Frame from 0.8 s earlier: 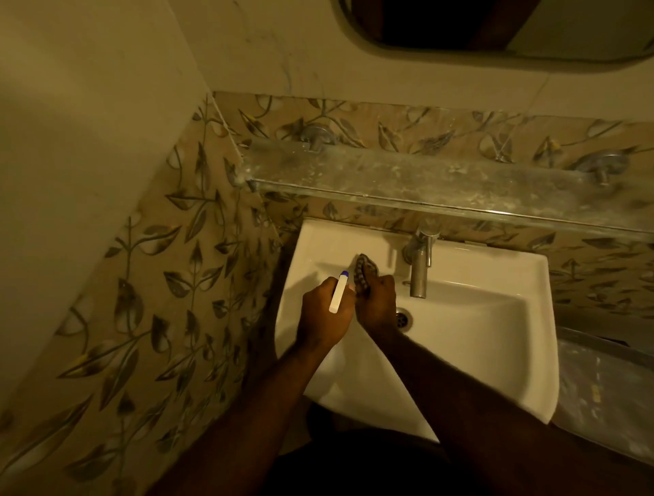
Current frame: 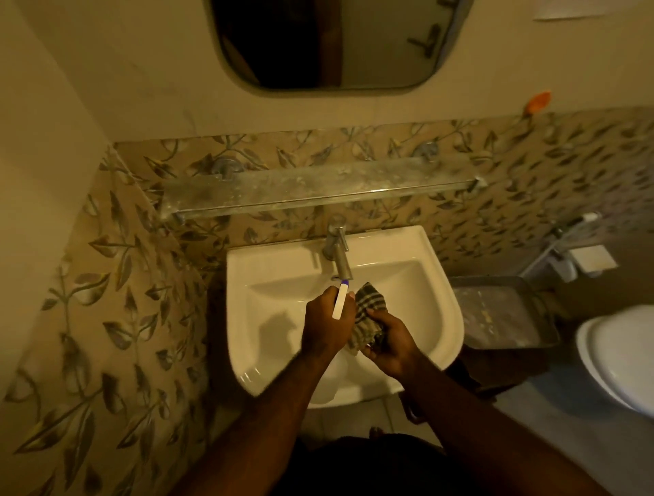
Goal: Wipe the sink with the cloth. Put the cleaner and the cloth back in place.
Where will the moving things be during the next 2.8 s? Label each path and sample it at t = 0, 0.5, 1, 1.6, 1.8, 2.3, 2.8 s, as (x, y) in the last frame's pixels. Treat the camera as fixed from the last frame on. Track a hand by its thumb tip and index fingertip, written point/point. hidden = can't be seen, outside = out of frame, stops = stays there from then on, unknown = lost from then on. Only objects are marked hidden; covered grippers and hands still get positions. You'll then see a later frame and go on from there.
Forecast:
white spray bottle with blue nozzle: (337, 315) (411, 334) (524, 320) (525, 284) (515, 277) (498, 296) (490, 301)
checkered cloth: (368, 315) (434, 337) (528, 342) (556, 326) (557, 321) (520, 305) (504, 316)
left hand: (352, 292)/(351, 301) (428, 303)/(421, 314) (551, 287)/(540, 295) (560, 275)/(522, 266) (545, 269)/(509, 261) (519, 297)/(490, 281) (507, 304)/(482, 285)
right hand: (365, 314)/(358, 316) (441, 332)/(428, 331) (536, 339)/(515, 333) (561, 329)/(552, 322) (555, 323)/(546, 324) (529, 313)/(522, 308) (511, 329)/(500, 319)

